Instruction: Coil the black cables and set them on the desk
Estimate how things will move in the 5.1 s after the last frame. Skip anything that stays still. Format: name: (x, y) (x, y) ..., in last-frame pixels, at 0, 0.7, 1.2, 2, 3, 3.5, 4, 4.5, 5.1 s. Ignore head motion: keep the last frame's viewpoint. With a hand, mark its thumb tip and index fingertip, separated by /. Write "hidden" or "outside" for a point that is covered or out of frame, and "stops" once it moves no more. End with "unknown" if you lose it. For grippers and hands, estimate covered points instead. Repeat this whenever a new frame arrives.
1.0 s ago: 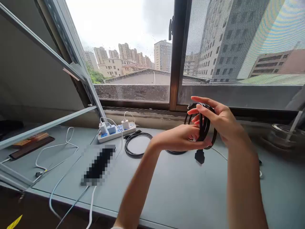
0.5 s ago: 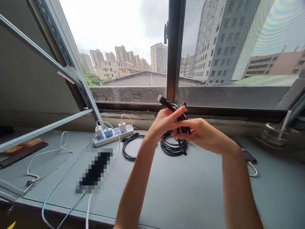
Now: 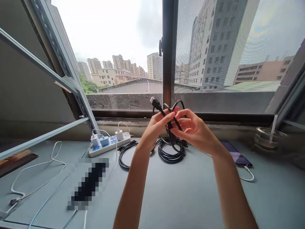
black HDMI cable: (170, 120) (182, 106) (207, 138) (178, 115) (191, 123) (169, 133) (178, 133) (185, 140) (193, 140)
left hand: (176, 112)/(180, 108) (184, 132)/(201, 125) (189, 166)/(194, 153) (161, 103)/(166, 106) (168, 112)/(169, 116) (167, 107)/(173, 107) (165, 109)/(171, 121) (167, 115)/(167, 119) (176, 116)/(175, 130)
right hand: (171, 131)/(174, 119) (198, 102)/(183, 111) (198, 104)/(189, 116) (208, 106)/(192, 110) (224, 102)/(204, 97) (178, 132)/(180, 103) (196, 114)/(192, 103) (189, 121)/(192, 107) (198, 123)/(196, 111)

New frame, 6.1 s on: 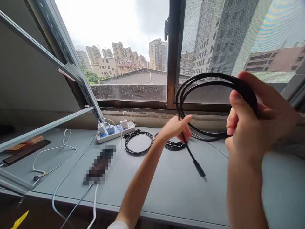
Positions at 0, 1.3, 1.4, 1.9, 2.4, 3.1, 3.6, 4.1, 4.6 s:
black HDMI cable: (213, 107) (175, 110) (174, 112) (173, 119) (179, 110) (176, 107) (178, 106) (171, 107) (168, 106)
left hand: (194, 116)/(191, 137) (173, 105)/(169, 107) (168, 98)/(169, 111) (169, 99)/(164, 110) (186, 98)/(171, 110) (163, 86)/(152, 111) (158, 91)/(153, 116) (155, 91)/(149, 115) (150, 88)/(143, 114)
right hand: (228, 93)/(240, 74) (178, 107)/(185, 93) (177, 108)/(182, 94) (179, 105)/(176, 104) (187, 104)/(188, 93) (178, 108)/(184, 112) stops

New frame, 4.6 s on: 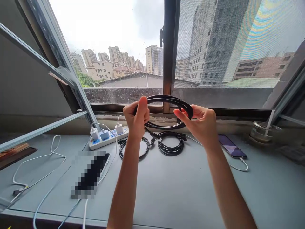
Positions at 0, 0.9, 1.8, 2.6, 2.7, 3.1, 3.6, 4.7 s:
black HDMI cable: (164, 113) (179, 127) (174, 119) (175, 136) (175, 136) (174, 137) (172, 138) (169, 138)
left hand: (145, 96)/(139, 121) (173, 102)/(161, 118) (163, 114)/(163, 121) (165, 135)/(162, 133) (166, 136)/(162, 135) (165, 139)/(160, 138) (173, 149)/(170, 139) (177, 155)/(178, 149)
right hand: (174, 112)/(180, 117) (179, 111)/(176, 107) (181, 108)/(181, 97) (174, 129)/(173, 126) (174, 130)/(173, 127) (173, 133)/(172, 130) (173, 137)/(172, 132) (175, 127)/(175, 123)

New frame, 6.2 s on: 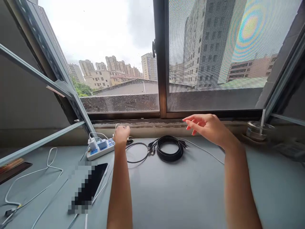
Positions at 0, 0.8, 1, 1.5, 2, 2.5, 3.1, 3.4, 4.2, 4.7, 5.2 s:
black HDMI cable: (134, 151) (138, 114) (150, 117) (164, 115) (172, 124) (176, 117) (169, 121) (170, 128) (174, 131) (169, 130) (187, 132)
left hand: (126, 126)/(128, 130) (117, 101)/(127, 107) (130, 102)/(138, 109) (121, 100)/(126, 108) (111, 101)/(128, 108) (127, 101)/(132, 103) (121, 100)/(116, 109) (153, 113)/(148, 110) (161, 107)/(163, 111) (153, 102)/(148, 108) (151, 106)/(151, 115)
right hand: (186, 122)/(184, 122) (150, 134)/(146, 128) (159, 123)/(151, 127) (230, 92)/(220, 112) (231, 97)/(221, 110) (245, 93)/(229, 108) (232, 93)/(220, 80) (181, 118)/(185, 91) (180, 113)/(178, 103) (173, 124)/(173, 109) (184, 116)/(185, 102)

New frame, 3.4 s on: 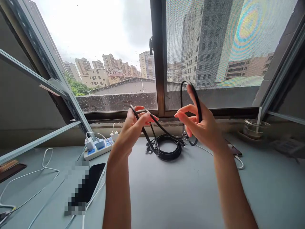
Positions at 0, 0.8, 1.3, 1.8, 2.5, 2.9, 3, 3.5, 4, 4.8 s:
black HDMI cable: (167, 127) (171, 130) (166, 129) (183, 132) (176, 135) (177, 132) (179, 130) (181, 114) (182, 129) (186, 118)
left hand: (150, 112)/(145, 109) (158, 106)/(160, 110) (150, 101)/(145, 107) (147, 105)/(148, 114) (160, 110)/(166, 117) (156, 106)/(161, 111) (157, 107)/(160, 106) (164, 108)/(159, 119) (164, 111)/(158, 128) (181, 123)/(187, 133)
right hand: (178, 117)/(183, 90) (178, 112)/(175, 102) (170, 123)/(171, 108) (181, 115)/(182, 100) (183, 115)/(176, 105) (182, 114)/(178, 101) (184, 111)/(181, 97) (200, 102)/(205, 83) (188, 111)/(187, 96) (200, 123)/(208, 114)

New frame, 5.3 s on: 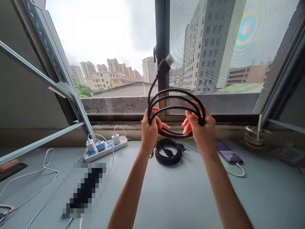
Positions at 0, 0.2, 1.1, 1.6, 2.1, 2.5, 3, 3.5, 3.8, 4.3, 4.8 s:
black HDMI cable: (175, 113) (169, 122) (172, 130) (166, 129) (167, 128) (167, 134) (172, 141) (169, 148) stops
left hand: (157, 113)/(159, 111) (154, 118)/(157, 109) (162, 107)/(152, 126) (157, 107)/(142, 127) (151, 106)/(142, 127) (163, 110)/(149, 126) (162, 136)/(161, 136) (163, 143)/(159, 143) (161, 145)/(158, 143) (162, 146)/(155, 143) (160, 144)/(154, 144)
right hand: (186, 112)/(186, 104) (177, 119)/(177, 109) (180, 115)/(177, 111) (175, 119)/(178, 116) (180, 118)/(186, 137) (174, 127)/(174, 109) (177, 130)/(175, 125) (174, 141)/(174, 139) (173, 141)/(174, 138) (174, 142)/(175, 140) (175, 141)/(177, 141)

